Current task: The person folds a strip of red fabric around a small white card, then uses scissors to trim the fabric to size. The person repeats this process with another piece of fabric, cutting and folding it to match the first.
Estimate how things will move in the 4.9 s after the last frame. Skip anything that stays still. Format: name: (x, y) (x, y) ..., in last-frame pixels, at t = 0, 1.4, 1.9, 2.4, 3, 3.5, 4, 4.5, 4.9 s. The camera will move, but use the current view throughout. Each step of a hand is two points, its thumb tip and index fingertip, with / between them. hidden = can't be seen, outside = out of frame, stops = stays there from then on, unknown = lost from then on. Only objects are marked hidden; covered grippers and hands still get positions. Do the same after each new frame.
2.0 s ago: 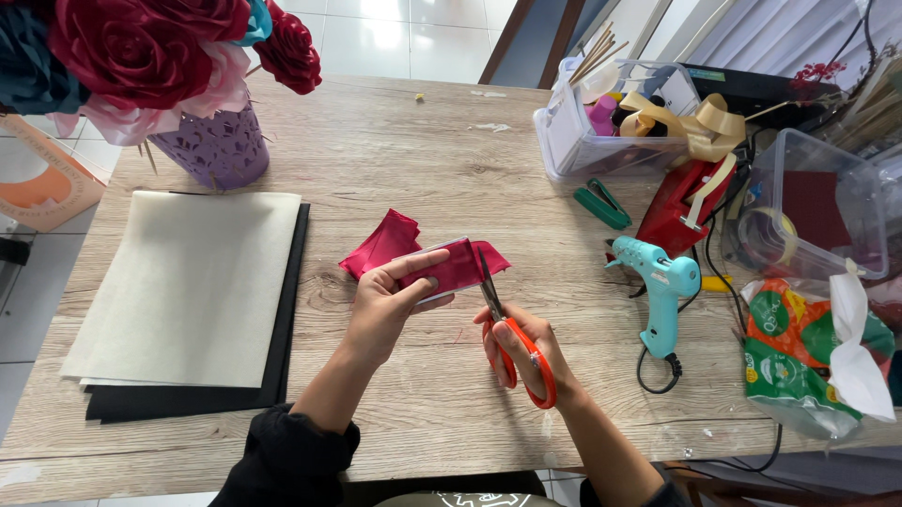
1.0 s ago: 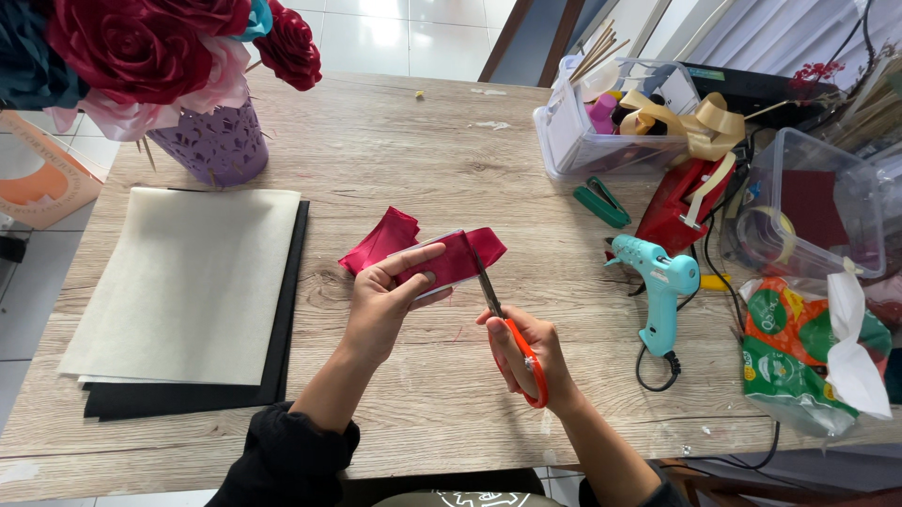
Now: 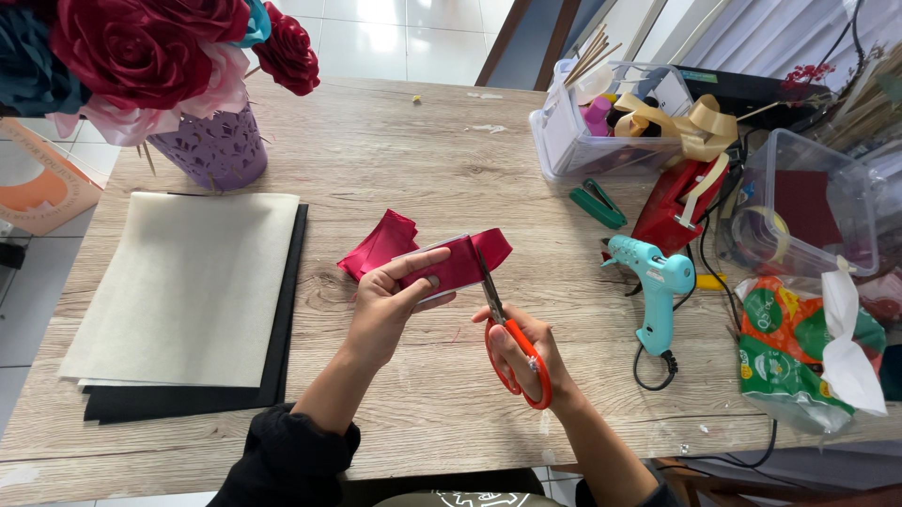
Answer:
folded red fabric strip: (444, 266) (451, 272) (454, 273) (456, 276) (461, 282) (461, 285) (455, 281) (460, 285) (464, 287)
small white card: (441, 273) (448, 279) (451, 280) (453, 282) (460, 288) (460, 289) (454, 285) (458, 289) (462, 291)
left hand: (440, 282)/(442, 250) (450, 287)/(454, 255) (449, 287)/(455, 257) (454, 291)/(460, 261) (458, 294)/(465, 264) (457, 298)/(466, 266) (452, 293)/(461, 262) (454, 297)/(465, 266) (458, 299)/(468, 269)
right hand: (496, 324)/(475, 323) (497, 323)/(477, 322) (499, 320)/(480, 328) (504, 319)/(484, 328) (508, 325)/(485, 329) (509, 338)/(486, 332) (492, 320)/(477, 318) (506, 322)/(484, 323) (510, 319)/(486, 328)

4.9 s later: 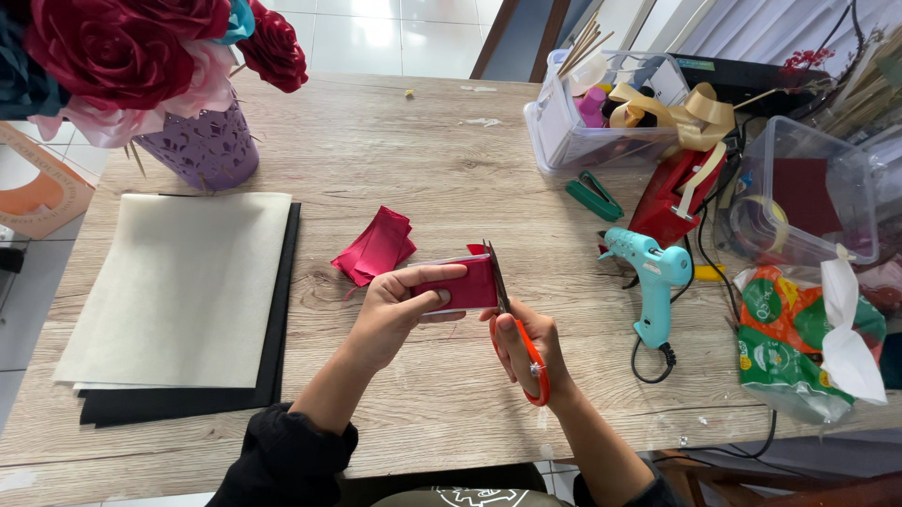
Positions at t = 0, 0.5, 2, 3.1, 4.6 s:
orange-handled scissors: (513, 325) (552, 289) (540, 287) stops
folded red fabric strip: (458, 283) (427, 262) (447, 318) (471, 241) (464, 243)
small white card: (457, 287) hidden (447, 312) (473, 243) (481, 260)
left hand: (452, 296)/(462, 265) (422, 275)/(431, 242) (438, 332)/(440, 248) (456, 276)/(455, 265) (441, 268)/(442, 257)
right hand: (505, 315)/(482, 324) (521, 284)/(535, 278) (465, 316)/(461, 309) (487, 257)/(491, 255) (497, 253)/(505, 233)

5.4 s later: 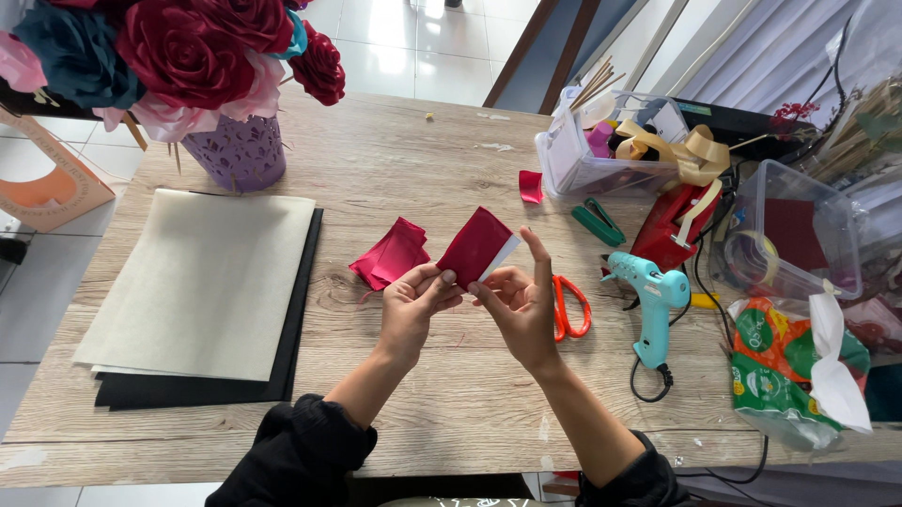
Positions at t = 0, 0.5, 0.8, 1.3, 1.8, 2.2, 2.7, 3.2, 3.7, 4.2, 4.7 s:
small white card: (498, 259) (500, 262) (508, 262) (505, 268) (498, 264) (500, 267) (501, 268) (496, 270) (489, 271) (478, 277) (479, 275)
left hand: (452, 275)/(451, 269) (454, 274)/(443, 254) (478, 293)/(453, 249) (475, 292)/(451, 251) (468, 286)/(445, 246) (471, 288)/(450, 246) (470, 293)/(450, 239) (462, 287)/(448, 235) (457, 280)/(444, 232) stops
right hand: (474, 289)/(526, 231) (480, 286)/(522, 235) (485, 285)/(528, 243) (498, 274)/(525, 240) (483, 279)/(517, 238) (490, 282)/(520, 239) (488, 283)/(525, 245) (503, 275)/(527, 247) (505, 274)/(521, 249) stops

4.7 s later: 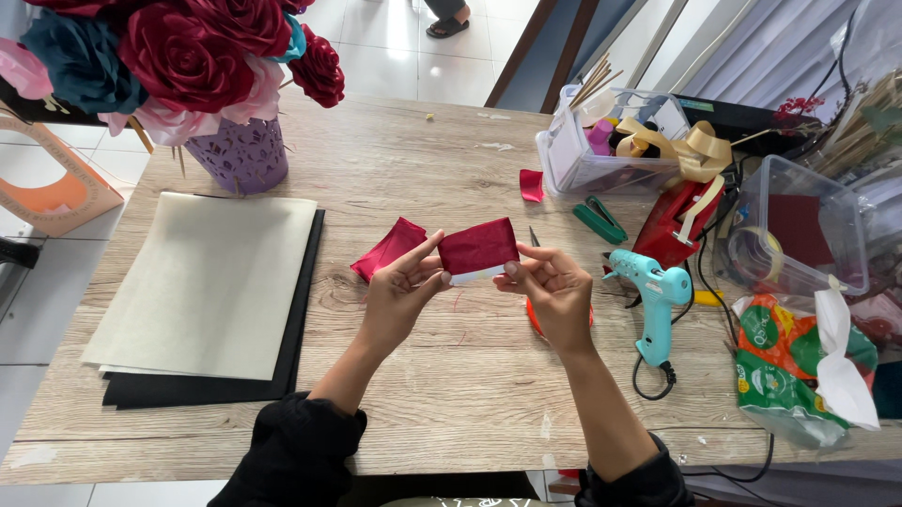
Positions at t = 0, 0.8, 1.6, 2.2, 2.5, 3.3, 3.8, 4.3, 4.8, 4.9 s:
small white card: (478, 273) (490, 284) (491, 260) (490, 259) (489, 261) (496, 257) (497, 260) stops
left hand: (452, 278)/(441, 231) (455, 291)/(453, 247) (461, 282)/(440, 243) (459, 282)/(438, 245) (459, 280)/(439, 246) (452, 274)/(445, 254) (451, 272)/(444, 263) (446, 265)/(442, 264) (442, 260)/(437, 259) (439, 261)/(435, 260)
right hand: (506, 267)/(516, 246) (515, 296)/(520, 235) (464, 285)/(475, 283) (463, 287)/(476, 281) (463, 285)/(473, 282) (471, 279)/(479, 277) (472, 286)/(483, 279) (473, 290)/(483, 281) (463, 291)/(472, 287) (465, 292)/(472, 291)

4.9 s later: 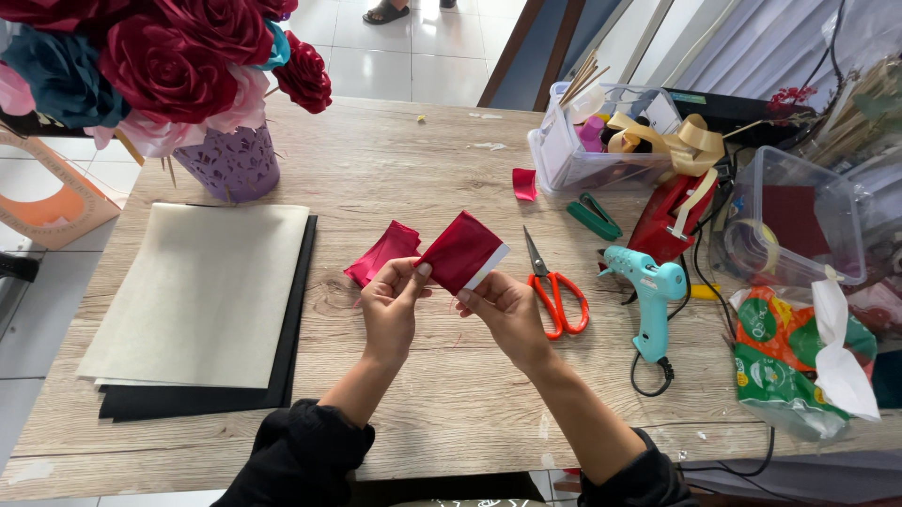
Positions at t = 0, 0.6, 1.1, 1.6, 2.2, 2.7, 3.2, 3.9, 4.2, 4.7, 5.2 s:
folded red fabric strip: (461, 252) (466, 246) (469, 246) (463, 251) (462, 253) (463, 254) (468, 256) (463, 258) (458, 257) (434, 245) (457, 262)
small white card: (486, 268) (489, 263) (490, 263) (485, 265) (486, 271) (486, 272) (487, 279) (476, 285) (475, 285) (474, 315) (475, 323)
left hand: (430, 264)/(426, 263) (442, 270)/(423, 242) (444, 274)/(435, 258) (434, 269)/(430, 264) (431, 268)/(431, 263) (433, 268)/(432, 264) (436, 264)/(438, 262) (429, 267)/(431, 262) (427, 267)/(427, 260) (393, 251)/(395, 245) (420, 263)/(420, 255)
right hand: (456, 295)/(464, 293) (459, 288)/(470, 286) (458, 290)/(468, 285) (460, 294)/(464, 293) (459, 296)/(463, 292) (456, 297)/(460, 297) (456, 300)/(465, 305) (498, 272)/(505, 256) (500, 276)/(501, 252) (502, 302)/(483, 254) (488, 289)/(494, 240)

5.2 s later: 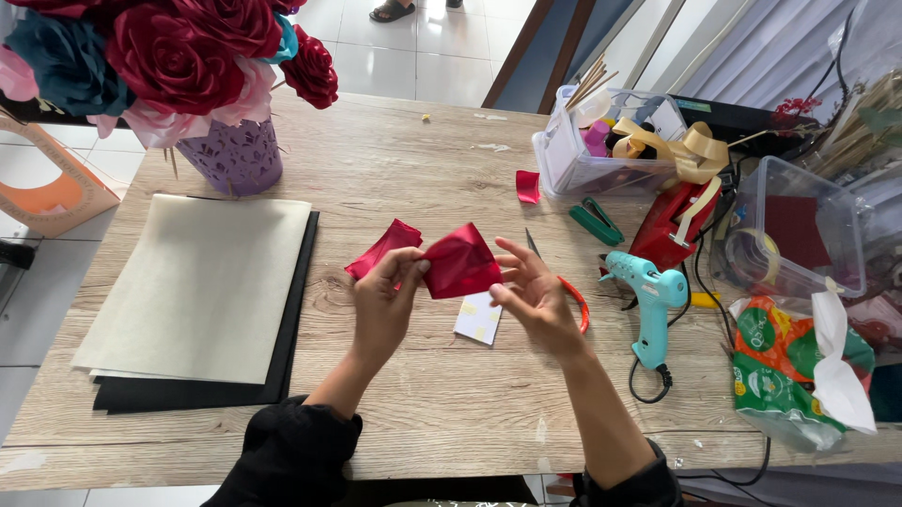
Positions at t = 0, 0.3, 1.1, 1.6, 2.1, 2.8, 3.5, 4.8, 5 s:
folded red fabric strip: (461, 262) (477, 273) (477, 280) (478, 293) (480, 297) (476, 283) (486, 287) (481, 338) (478, 319)
left hand: (424, 262)/(424, 254) (443, 277)/(443, 271) (446, 280)/(449, 271) (455, 289)/(449, 257) (464, 296)/(465, 273) (450, 285)/(446, 273) (469, 310)/(471, 272) (469, 354)/(486, 351) (467, 342)/(482, 339)
right hand: (491, 290)/(498, 241) (493, 287)/(496, 252) (481, 328)/(494, 232) (454, 329)/(474, 245) (457, 323)/(474, 272) (504, 259)/(497, 282) (515, 259)/(507, 274) (480, 301)/(484, 311) (531, 258)/(505, 297)

